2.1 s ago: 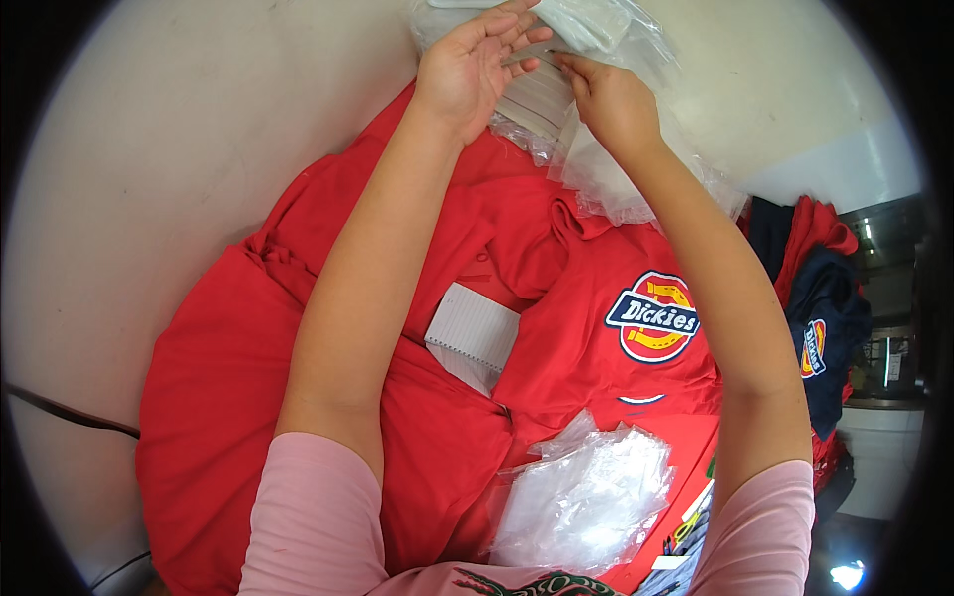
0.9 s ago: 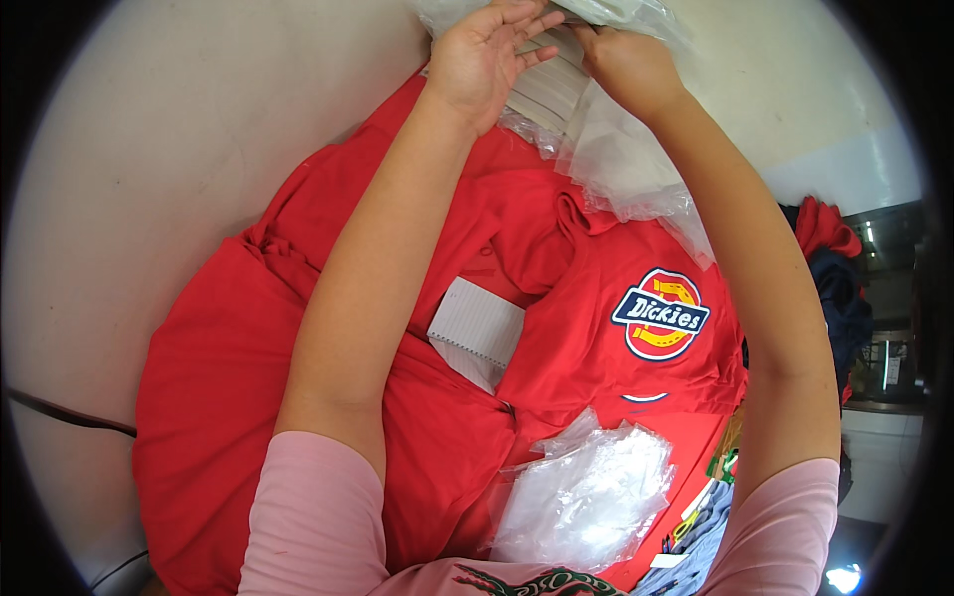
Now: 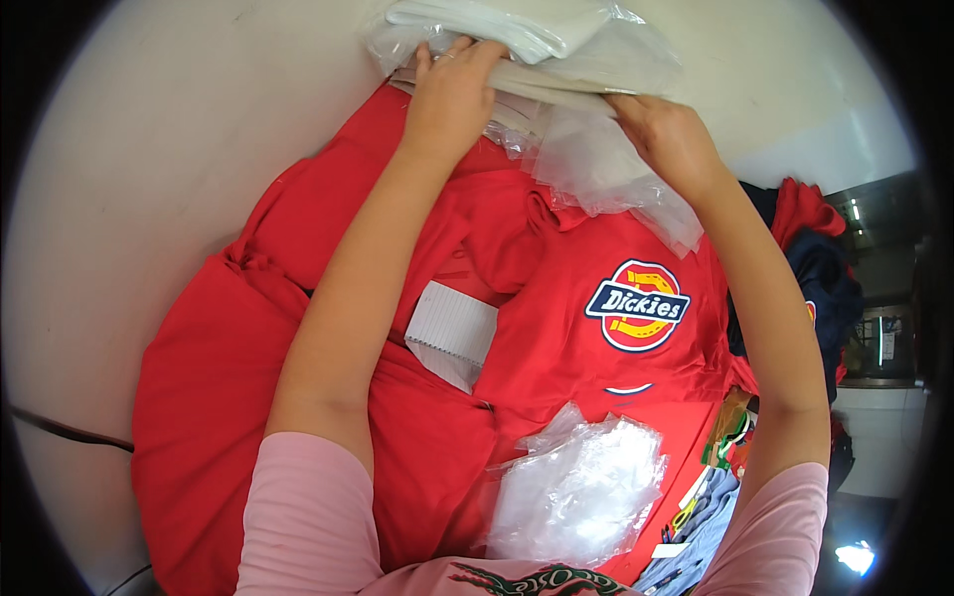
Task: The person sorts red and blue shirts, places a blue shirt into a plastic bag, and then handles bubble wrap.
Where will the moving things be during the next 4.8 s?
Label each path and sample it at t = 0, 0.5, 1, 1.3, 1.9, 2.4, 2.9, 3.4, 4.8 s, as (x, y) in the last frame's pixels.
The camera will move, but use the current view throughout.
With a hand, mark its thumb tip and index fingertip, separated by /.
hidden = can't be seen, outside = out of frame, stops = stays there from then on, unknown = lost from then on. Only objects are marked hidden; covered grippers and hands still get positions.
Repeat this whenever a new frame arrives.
stack of white paper sheets: (559, 82) (647, 112) (736, 191) (797, 400) (770, 519) (765, 459) (801, 549) stops
plastic-wrapped pack of white sheets: (499, 25) (558, 26) (584, 23) stops
left hand: (491, 81)/(513, 49) (556, 62)/(594, 26) (509, 47)/(552, 40) (489, 94)/(551, 44) (442, 516)/(463, 489) (467, 571)/(474, 553) (512, 513)/(465, 483) (524, 501)/(538, 472) (569, 540)/(607, 511)
right hand: (620, 114)/(611, 95) (605, 120)/(593, 93) (747, 240)/(751, 194) (823, 472)/(828, 458) (761, 548)/(758, 544) (742, 465)/(744, 458) (713, 500)/(721, 490) (625, 524)/(618, 519) (669, 513)/(656, 514)

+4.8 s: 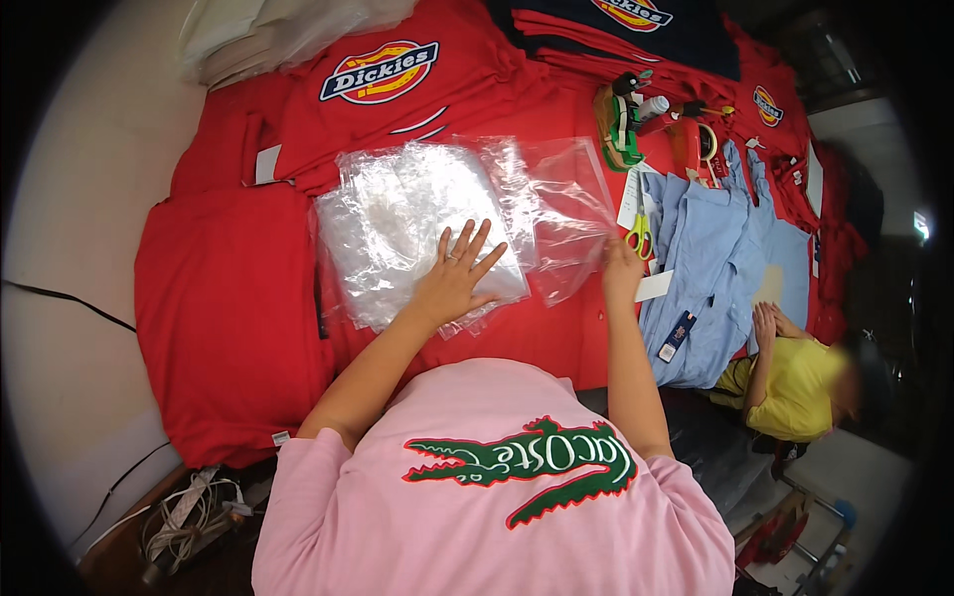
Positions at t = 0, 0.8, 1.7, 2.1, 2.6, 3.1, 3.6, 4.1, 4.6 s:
single clear plastic bag: (549, 216) (637, 286) (690, 463) (696, 484) (679, 474) (672, 478) (682, 476) (633, 499) (585, 472)
left hand: (501, 298)/(508, 244) (466, 277)/(470, 243) (680, 437)/(672, 429) (640, 448)/(635, 444) (642, 452)/(657, 436) (650, 451)/(644, 451) (648, 434)/(662, 421) (598, 472)/(588, 471) (544, 477)/(538, 472)
right hand: (615, 238)/(604, 246) (673, 304)/(662, 292) (684, 449)/(695, 433) (714, 468)/(711, 469) (715, 415)/(707, 425) (722, 419)/(710, 413) (695, 462)/(696, 455) (650, 466)/(654, 461) (610, 447)/(600, 447)

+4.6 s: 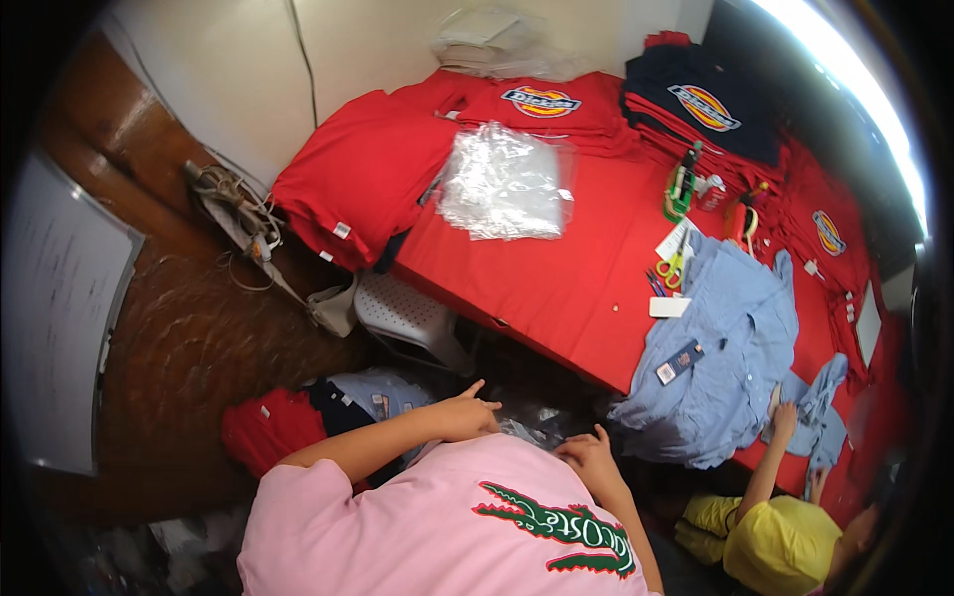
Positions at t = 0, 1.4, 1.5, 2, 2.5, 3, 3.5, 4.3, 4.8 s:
shiny stack of clear plastic bags: (504, 182) (510, 191) (511, 192) (500, 166) (484, 136) (482, 132) (440, 106) (451, 75) (451, 75)
single clear plastic bag: (534, 422) (594, 256) stops
crumpled clear plastic bag: hidden hidden hidden hidden (440, 160) (444, 128) (504, 160) (530, 171) (435, 90)
left hand: (492, 434)/(489, 432) (504, 196)/(496, 198) (505, 199)/(500, 204) (485, 190)/(513, 206) (477, 155)/(498, 154) (456, 137)/(471, 134) (427, 105)/(428, 108) (499, 139)/(514, 130) (436, 67)/(431, 57)
right hand: (571, 453)/(562, 449) (529, 201)/(536, 209) (529, 202)/(534, 210) (501, 168)/(508, 172) (492, 131)/(498, 136) (527, 130)/(531, 139) (566, 209)/(574, 204) (578, 214)/(580, 211) (577, 214)/(579, 210)

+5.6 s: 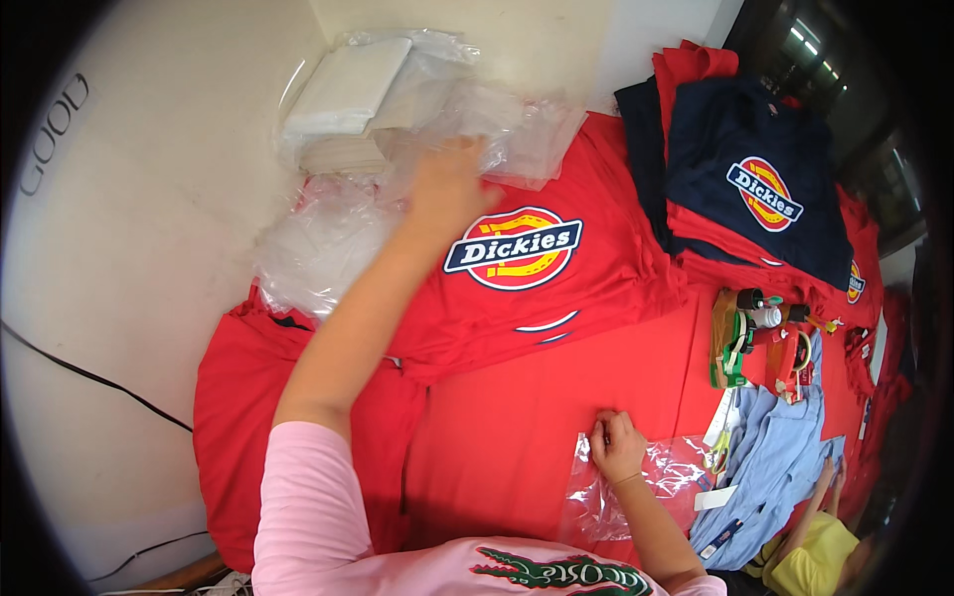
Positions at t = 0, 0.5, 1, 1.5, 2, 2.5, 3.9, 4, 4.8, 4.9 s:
single clear plastic bag: (638, 486) (638, 486) (638, 486) (638, 486) (638, 486) (638, 486) (638, 486) (638, 486) (656, 556) (613, 575)
loose bunch of translucent plastic bags: (499, 134) (468, 113) (472, 123) (458, 130) (393, 115) (336, 106) (343, 102) (401, 137) stops
left hand: (488, 182)/(474, 135) (446, 134)/(442, 126) (435, 147)/(397, 125) (470, 158)/(469, 136) outside (361, 83)/(338, 70) (320, 75)/(327, 66) (387, 153)/(409, 140) unknown
right hand: (601, 424)/(603, 420) (600, 426)/(601, 423) (603, 428)/(605, 425) (602, 427)/(604, 424) (602, 426)/(604, 422) (605, 430)/(607, 426) (606, 427)/(607, 424) (606, 427)/(608, 424) (600, 549)/(602, 540) (606, 575)/(605, 570)

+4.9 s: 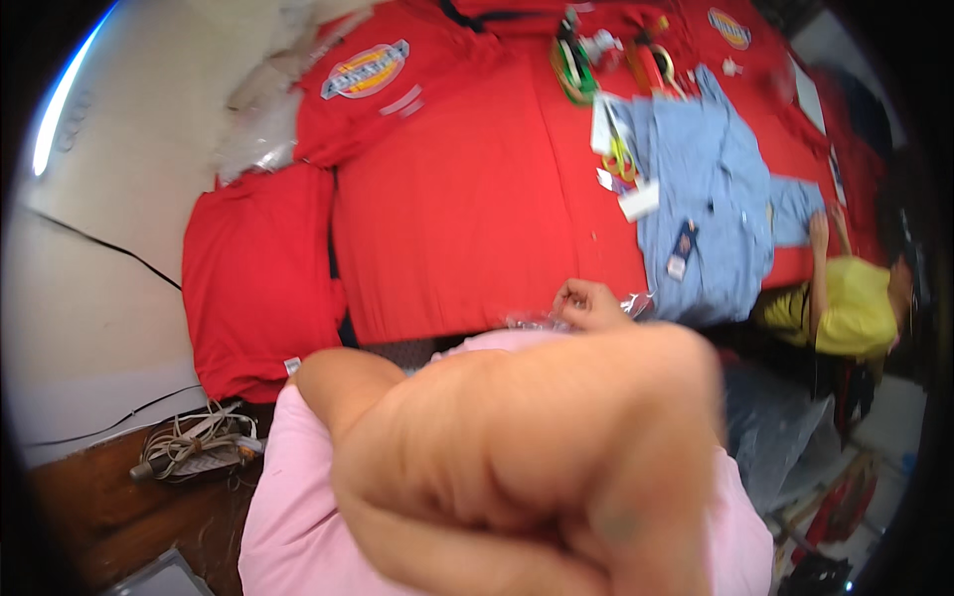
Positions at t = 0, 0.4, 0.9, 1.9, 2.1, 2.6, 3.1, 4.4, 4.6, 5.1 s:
single clear plastic bag: (574, 316) (632, 368) (648, 382) (657, 349) (655, 342) (655, 340) (657, 329) (623, 365) (619, 369) (625, 352)
right hand: (558, 308)/(558, 307) (640, 423)/(636, 412) (668, 402)/(667, 399) (679, 361)/(677, 361) (676, 357)/(673, 356) (673, 355)/(671, 355) (667, 356)/(665, 356) (660, 367)/(659, 367) (656, 370)/(655, 369) (662, 354)/(660, 355)

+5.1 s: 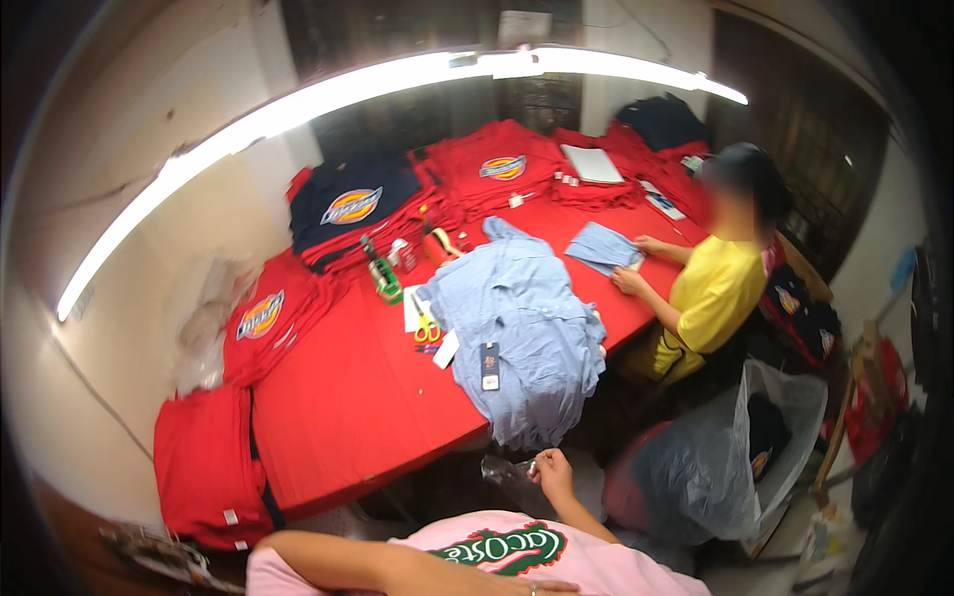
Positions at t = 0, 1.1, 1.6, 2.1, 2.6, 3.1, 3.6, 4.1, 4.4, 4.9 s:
single clear plastic bag: (507, 474) (465, 471) (403, 433) (357, 415) (346, 420) (412, 438) (497, 461) (559, 472) (548, 482) (528, 482)
left hand: outside/(579, 574) (412, 493)/(424, 425) (369, 448)/(362, 445) (323, 400)/(331, 406) (336, 415)/(327, 403) (379, 429)/(381, 417) (362, 441)/(340, 421) (353, 435)/(337, 423) (399, 440)/(394, 433) (356, 464)/(375, 464)
right hand: (538, 459)/(538, 461) (464, 460)/(449, 460) (417, 377)/(411, 373) (376, 395)/(370, 370) (358, 411)/(364, 404) (467, 465)/(468, 460) (599, 578)/(604, 581) (576, 486)/(575, 487) (584, 512)/(589, 511) (556, 490)/(556, 490)

